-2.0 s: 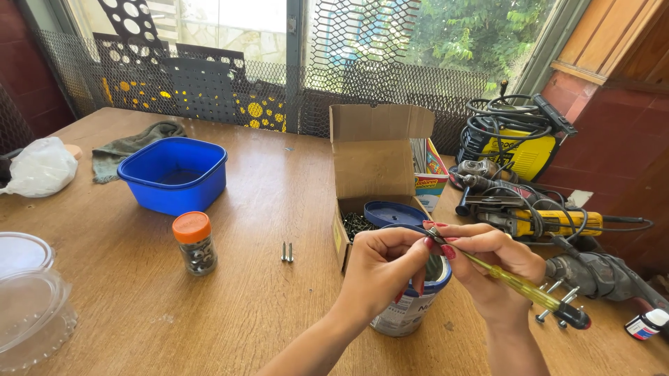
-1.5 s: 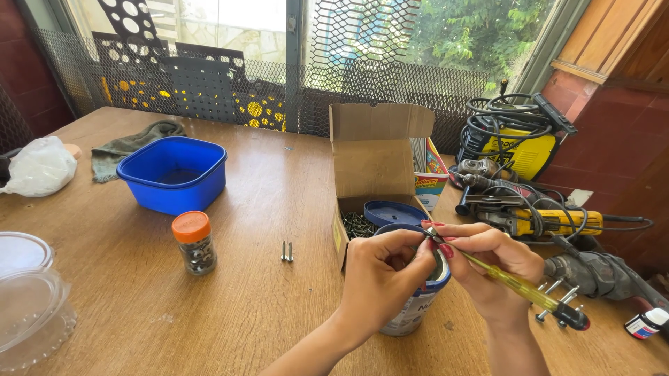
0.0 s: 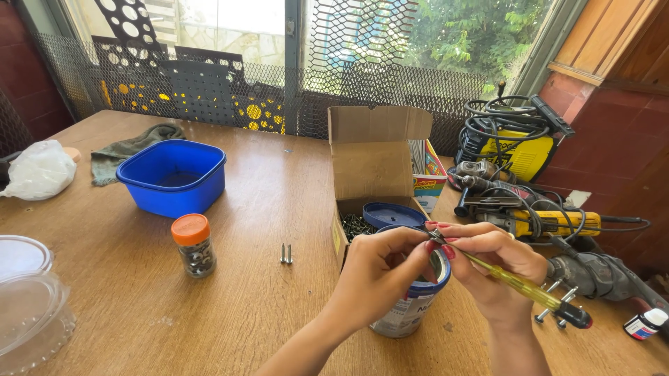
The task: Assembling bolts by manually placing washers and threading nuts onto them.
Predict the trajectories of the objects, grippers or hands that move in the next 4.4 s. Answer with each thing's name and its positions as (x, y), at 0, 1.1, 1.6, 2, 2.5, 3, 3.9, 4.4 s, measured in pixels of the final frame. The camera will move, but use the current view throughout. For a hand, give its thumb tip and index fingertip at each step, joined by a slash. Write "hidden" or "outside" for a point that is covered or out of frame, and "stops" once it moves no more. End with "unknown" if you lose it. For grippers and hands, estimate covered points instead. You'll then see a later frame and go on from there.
hex-head bolt with washer: (433, 238) (430, 239) (425, 245) (421, 248) (423, 248) (429, 238) (423, 256) (422, 252)
left hand: (433, 247)/(442, 252) (434, 246)/(432, 258) (432, 250)/(430, 258) (431, 249)/(429, 255) (433, 250)/(429, 252) (429, 241)/(433, 252) (435, 251)/(431, 262) (432, 249)/(428, 253)

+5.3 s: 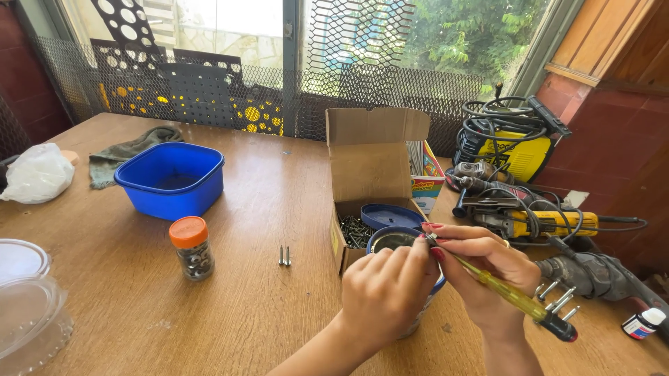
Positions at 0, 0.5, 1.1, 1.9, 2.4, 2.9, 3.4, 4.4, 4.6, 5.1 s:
yellow-handled screwdriver: (514, 296) (524, 291) (527, 294) (525, 292) (526, 294) (519, 299) (531, 286) (530, 293) (527, 295) (547, 252)
hex-head bolt with washer: (430, 240) (427, 255) (436, 252) (427, 264) (434, 253) (435, 250) (437, 254) (438, 252) (439, 250) (417, 250)
left hand: (433, 254)/(424, 243) (431, 245)/(447, 265) (444, 257)/(453, 263) (436, 254)/(448, 255) (440, 261)/(439, 263) (437, 260)/(430, 251) (436, 260)/(447, 259) (441, 263)/(444, 261) (440, 261)/(440, 251) (426, 242)/(424, 245)
right hand: (437, 252)/(440, 248) (451, 255)/(458, 252) (453, 258)/(457, 254) (452, 257)/(459, 255) (451, 262)/(455, 258) (444, 260)/(450, 255) (462, 261)/(467, 255) (457, 266)/(462, 261) (453, 259)/(458, 255) (501, 217)/(493, 214)

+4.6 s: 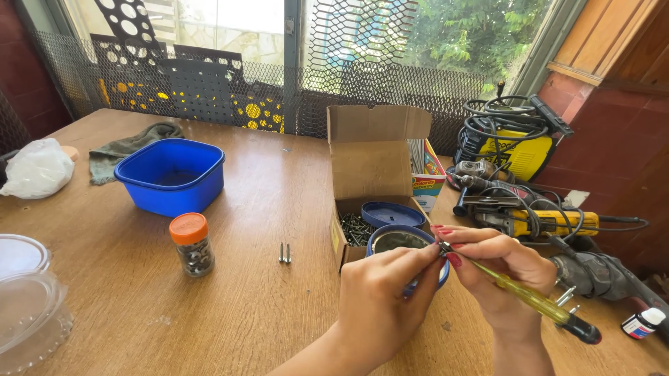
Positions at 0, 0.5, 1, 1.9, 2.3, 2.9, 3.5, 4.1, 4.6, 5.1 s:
yellow-handled screwdriver: (529, 297) (549, 253) (536, 289) (503, 288) (478, 299) (465, 287) (477, 276) (421, 271) (500, 253) (501, 286)
hex-head bolt with washer: (441, 251) (418, 251) (439, 245) (421, 234) (432, 257) (432, 261) (433, 245) hidden hidden hidden
hex-head bolt with washer: hidden hidden hidden hidden (519, 289) (519, 289) (519, 289) (519, 289) (519, 289) (485, 257)
left hand: (442, 262)/(442, 251) (428, 243)/(426, 245) (434, 253)/(452, 241) (423, 238)/(423, 230) (429, 254)/(439, 245) (428, 258)/(444, 250) (443, 280)/(443, 230) (426, 255)/(420, 216) (426, 258)/(423, 223) (432, 266)/(431, 234)
right hand: (454, 259)/(460, 256) (504, 218)/(495, 214) (480, 239)/(452, 228) (443, 244)/(442, 230) (424, 255)/(420, 240) (426, 247)/(416, 239) (440, 254)/(432, 243) (427, 253)/(405, 248) (511, 250)/(491, 232) (525, 287)/(498, 282)

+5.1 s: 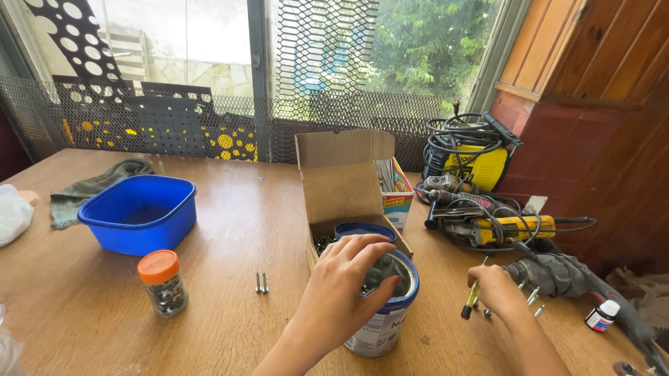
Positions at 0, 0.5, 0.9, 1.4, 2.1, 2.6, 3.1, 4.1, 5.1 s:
yellow-handled screwdriver: (474, 292) (450, 247) (434, 261) (481, 249) (495, 255) (504, 289) (485, 284) (496, 275) (497, 308)
hex-head bolt with washer: (442, 265) (414, 241) (385, 252) (378, 262) (386, 260) (397, 272) (391, 268) (400, 292) (388, 276)
left hand: (397, 279)/(394, 249) (401, 272)/(389, 246) (395, 259)/(391, 242) (390, 255)/(391, 234) (393, 261)/(400, 256) (397, 263)/(417, 259) (388, 256)/(414, 253) (407, 269)/(423, 288) (394, 255)/(404, 281)
right hand: (495, 291)/(471, 289) (448, 240)/(447, 234) (419, 260)/(425, 250) (456, 229)/(413, 224) (457, 239)/(453, 238) (446, 252)/(454, 244) (432, 261)/(426, 242) (436, 269)/(432, 264) (424, 277)/(423, 274)

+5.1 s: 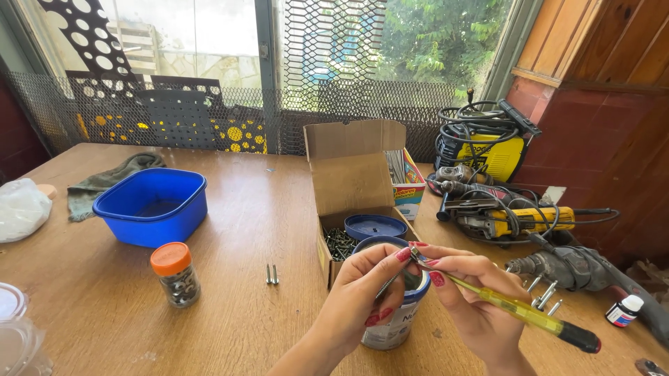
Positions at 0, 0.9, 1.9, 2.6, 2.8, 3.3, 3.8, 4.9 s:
yellow-handled screwdriver: (512, 306) (505, 318) (489, 321) (492, 327) (496, 327) stops
hex-head bolt with washer: (397, 274) (408, 265) (411, 266) (410, 265) (410, 265) (410, 266) (410, 265) (402, 278)
left hand: (404, 250)/(414, 277) (405, 254)/(415, 276) (408, 262)/(409, 278) (408, 269)/(397, 286) (410, 269)/(398, 285) (410, 270)/(397, 285) (410, 273)/(397, 287) (415, 274)/(397, 287)
right hand: (435, 274)/(434, 270) (431, 279)/(432, 273) (427, 291)/(430, 279) (423, 291)/(431, 287) (425, 289)/(433, 287) stops

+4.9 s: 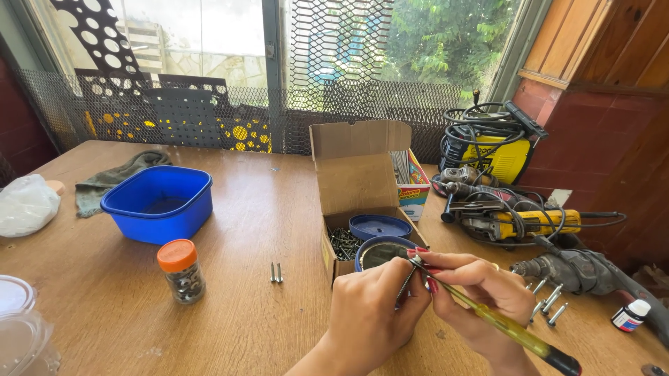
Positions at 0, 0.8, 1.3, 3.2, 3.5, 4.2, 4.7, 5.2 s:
yellow-handled screwdriver: (504, 325) (509, 325) (503, 325) (505, 340) (523, 341) (520, 312) (517, 315) (516, 317)
hex-head bolt with washer: (408, 278) (423, 260) (418, 264) (413, 306) (430, 302) (418, 283) (418, 263) (420, 264)
left hand: (421, 274)/(403, 286) (419, 265)/(418, 265) (419, 271)/(420, 280) unknown
right hand: (431, 286)/(436, 285) (438, 286)/(443, 280) (432, 287)/(436, 282) (450, 300)/(454, 303) (469, 298)/(470, 305) (447, 281)/(452, 279) (443, 287)/(446, 282) (441, 288)/(446, 285)

